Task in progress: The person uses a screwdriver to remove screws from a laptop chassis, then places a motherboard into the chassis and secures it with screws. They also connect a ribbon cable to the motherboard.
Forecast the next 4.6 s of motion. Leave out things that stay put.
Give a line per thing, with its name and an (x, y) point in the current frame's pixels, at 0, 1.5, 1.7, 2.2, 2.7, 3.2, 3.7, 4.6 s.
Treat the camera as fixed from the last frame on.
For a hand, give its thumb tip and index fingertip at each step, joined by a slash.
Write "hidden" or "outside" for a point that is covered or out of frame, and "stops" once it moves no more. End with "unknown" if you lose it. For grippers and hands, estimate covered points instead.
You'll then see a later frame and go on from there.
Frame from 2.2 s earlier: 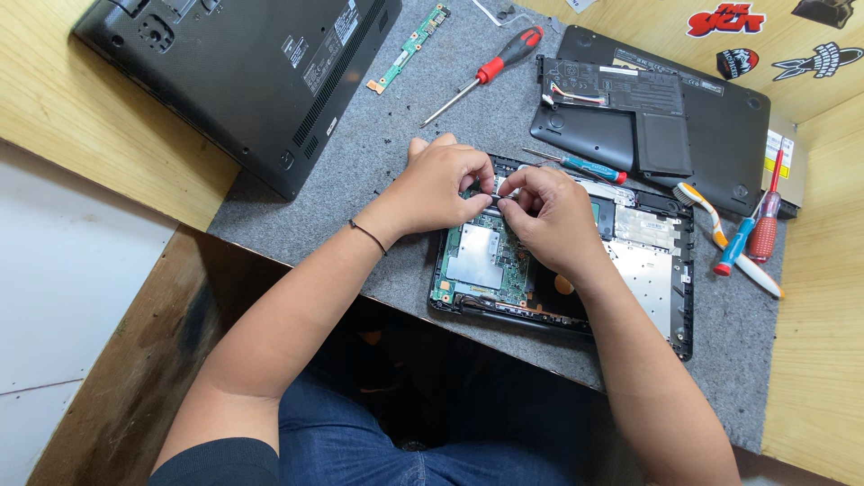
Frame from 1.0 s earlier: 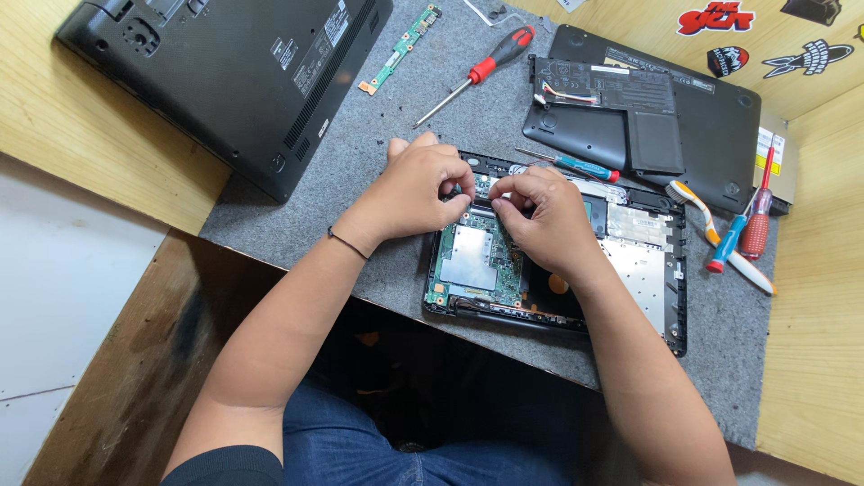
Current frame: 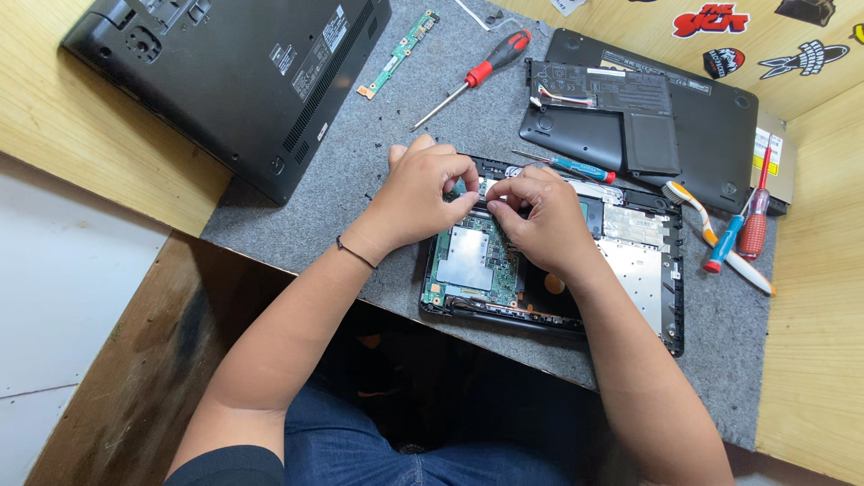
left hand: (472, 200)/(466, 199) (456, 216)/(464, 213) (463, 216)/(467, 208) (467, 218)/(467, 213) (467, 218)/(465, 215) (464, 213)/(467, 199) (473, 203)/(470, 201) (466, 202)/(474, 198)

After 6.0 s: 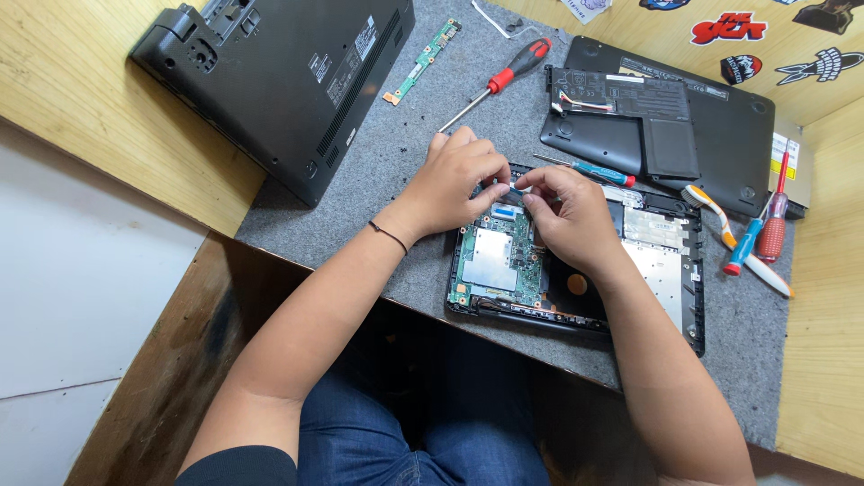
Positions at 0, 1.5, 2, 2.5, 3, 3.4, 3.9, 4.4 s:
small blue plastic strip: hidden (499, 201) (510, 188) (536, 188) (536, 192) (536, 184) (721, 135) (725, 170)
left hand: (504, 191)/(498, 187) (498, 190)/(494, 188) (498, 189)/(494, 188) (505, 197)/(501, 193) (504, 214)/(506, 202) (499, 211)/(501, 200) stops
right hand: (528, 197)/(517, 188) (506, 206)/(510, 212) (516, 188)/(521, 199) (544, 181)/(533, 179) (547, 184)/(534, 178) (549, 183)/(542, 177) (732, 136)/(738, 128) (746, 165)/(746, 156)

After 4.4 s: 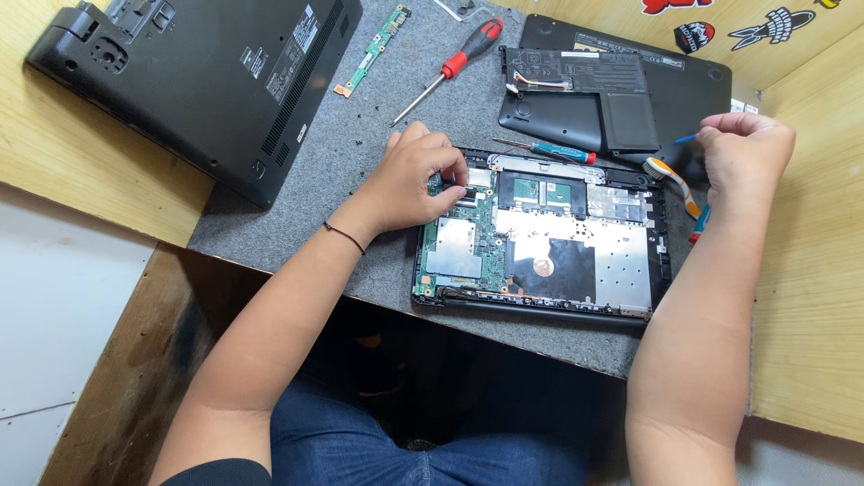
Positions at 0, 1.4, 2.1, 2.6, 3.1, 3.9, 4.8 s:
left hand: (461, 192)/(458, 191) (454, 195)/(448, 188) (454, 196)/(451, 190) (454, 195)/(452, 190) (453, 197)/(449, 189) (449, 197)/(449, 192) (452, 210)/(451, 204)
right hand: (703, 132)/(703, 123) (478, 192)/(471, 188) (478, 193)/(472, 190) (478, 190)/(475, 195) (477, 189)/(473, 192) (477, 195)/(471, 190) (480, 197)/(466, 194)

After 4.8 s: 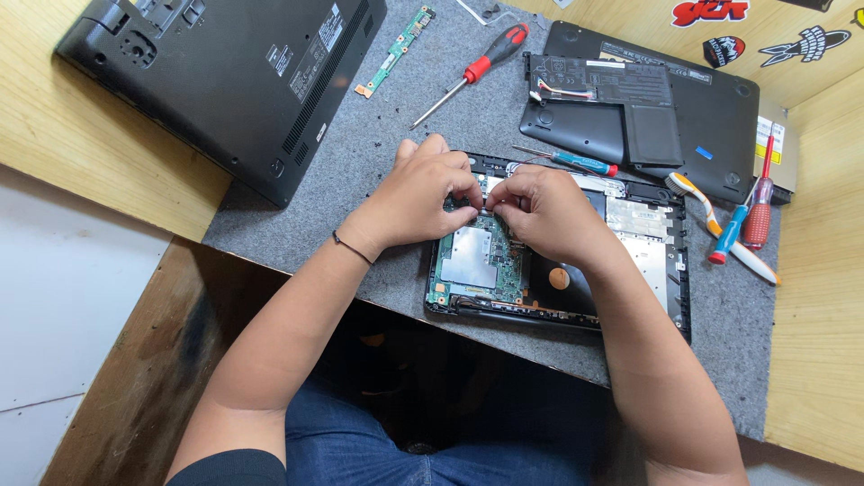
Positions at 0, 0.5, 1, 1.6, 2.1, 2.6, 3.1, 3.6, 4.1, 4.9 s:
left hand: (471, 216)/(471, 210) (470, 213)/(469, 205) (472, 214)/(472, 203) (466, 202)/(472, 198) (465, 200)/(472, 198) (467, 204)/(470, 201) (467, 198)/(473, 195) (472, 204)/(475, 197) (463, 197)/(467, 193) (470, 202)/(468, 207)
right hand: (501, 205)/(486, 201) (503, 199)/(494, 195) (498, 203)/(491, 197) (508, 201)/(500, 194) (502, 199)/(495, 202) (501, 196)/(493, 202) (501, 197)/(498, 196) stops

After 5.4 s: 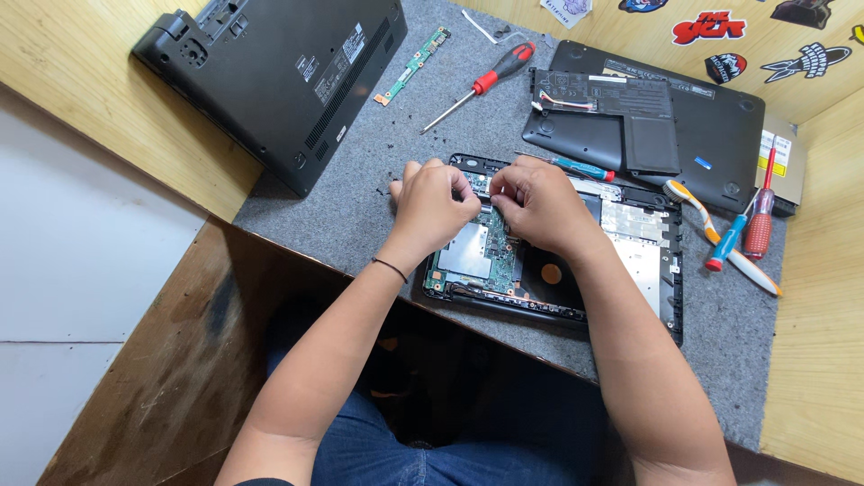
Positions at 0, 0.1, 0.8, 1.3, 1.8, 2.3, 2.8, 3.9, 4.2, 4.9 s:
left hand: (471, 203)/(468, 207) (471, 202)/(468, 206) (467, 207)/(468, 206) (472, 201)/(468, 203) (473, 196)/(468, 201) (473, 199)/(467, 202) (472, 193)/(467, 195) stops

